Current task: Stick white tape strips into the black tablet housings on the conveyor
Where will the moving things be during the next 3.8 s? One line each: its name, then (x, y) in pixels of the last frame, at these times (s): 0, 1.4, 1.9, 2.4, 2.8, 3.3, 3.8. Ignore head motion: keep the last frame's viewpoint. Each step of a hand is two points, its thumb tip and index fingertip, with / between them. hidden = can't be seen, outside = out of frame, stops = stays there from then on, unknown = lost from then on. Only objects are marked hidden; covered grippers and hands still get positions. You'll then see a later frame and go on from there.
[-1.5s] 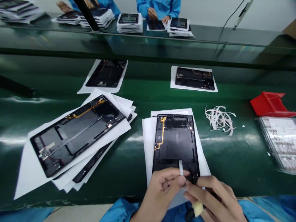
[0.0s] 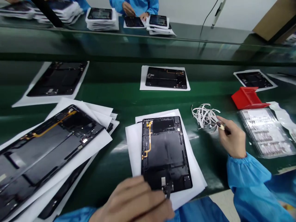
black pick tool with yellowish tape: (223, 127) (174, 137) (173, 139) stops
thin white-backed tape strip: (168, 190) (170, 154) stops
left hand: (159, 204)/(170, 201) (170, 191)/(174, 180) (170, 190)/(174, 182) (172, 190)/(174, 178) (174, 191)/(172, 174) (175, 189)/(172, 170) (175, 188)/(172, 170)
right hand: (221, 126)/(216, 118) (173, 136)/(168, 137) stops

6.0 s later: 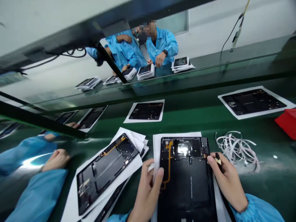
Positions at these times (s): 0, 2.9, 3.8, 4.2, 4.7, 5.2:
black pick tool with yellowish tape: (217, 161) (229, 167) (218, 168) (221, 167) (215, 170) (220, 171)
black tablet housing: (186, 182) (152, 115) stops
white paper sheet: (185, 183) (152, 117) stops
left hand: (159, 165)/(156, 161) outside (190, 166)/(192, 169) stops
right hand: (209, 158)/(207, 159) (217, 167)/(214, 173) (204, 166)/(204, 168) (206, 164)/(205, 167) (202, 167)/(200, 168) (206, 168)/(204, 167)

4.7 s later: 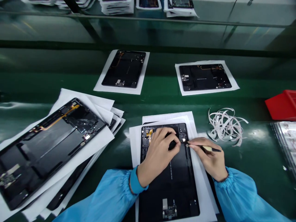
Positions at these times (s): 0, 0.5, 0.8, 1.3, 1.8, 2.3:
black pick tool with yellowish tape: (206, 148) (211, 148) (234, 144) (169, 142) outside (182, 220)
thin white-backed tape strip: (171, 170) (171, 170) (171, 170) (170, 177) (170, 198) (172, 186)
left hand: (176, 142)/(178, 145) (177, 142)/(178, 143) (171, 141)/(173, 136) (158, 194)/(163, 195) (175, 212)/(182, 203) (167, 200)/(182, 197)
right hand: (192, 145)/(190, 145) (195, 145)/(194, 145) (215, 139)/(203, 140) (170, 145)/(170, 146) outside (191, 213)/(174, 190)

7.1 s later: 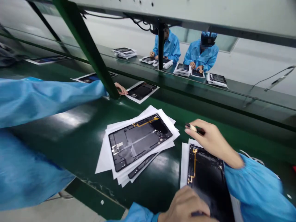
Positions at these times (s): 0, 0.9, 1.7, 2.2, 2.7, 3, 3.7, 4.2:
black pick tool with yellowish tape: (194, 128) (232, 182) (214, 171) (213, 171) (211, 172) stops
thin white-backed tape strip: hidden (218, 196) (211, 188) stops
left hand: outside outside outside outside outside outside/(212, 220) outside/(213, 210) outside/(213, 210)
right hand: (187, 131)/(188, 133) (220, 180)/(219, 180) (215, 170)/(210, 169) (217, 172)/(210, 169) (215, 173)/(208, 168) stops

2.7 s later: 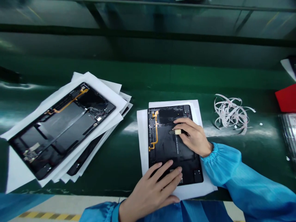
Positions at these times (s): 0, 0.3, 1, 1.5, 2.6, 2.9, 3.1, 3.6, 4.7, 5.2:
black pick tool with yellowish tape: (177, 132) (176, 132) (177, 132) (176, 132) (184, 129) (186, 129) (187, 138) (205, 151) (242, 143) (219, 128)
black tablet housing: (174, 144) (174, 144) (174, 144) (174, 144) (174, 144) (174, 144) (174, 144) (173, 147) (140, 62) (140, 62)
white paper sheet: (174, 150) (174, 150) (174, 150) (174, 150) (174, 150) (174, 150) (174, 150) (175, 153) (140, 65) (140, 65)
left hand: (181, 201)/(181, 177) (184, 208)/(180, 172) (179, 184)/(179, 165) (176, 178)/(180, 164) (177, 158)/(178, 137) (174, 139)/(177, 127) (154, 132)/(154, 129) (143, 150)/(144, 155) (175, 98)/(177, 92) (175, 124)/(179, 118)
right hand: (183, 131)/(172, 130) (183, 131)/(172, 130) (183, 131)/(173, 130) (183, 131)/(173, 130) (183, 125)/(179, 114) (184, 122)/(180, 117) (186, 136)/(176, 127) (201, 143)/(190, 134) (234, 135)/(212, 128) (203, 124)/(203, 125)

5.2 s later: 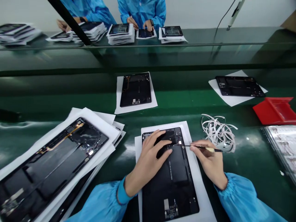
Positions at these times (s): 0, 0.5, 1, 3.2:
black pick tool with yellowish tape: (207, 149) (169, 147) (172, 144) hidden
left hand: (167, 148)/(170, 142) (164, 209)/(173, 205) (165, 199)/(170, 187) (173, 160)/(174, 140)
right hand: (192, 146)/(193, 146) (169, 148)/(167, 147) (171, 146)/(169, 140) unknown

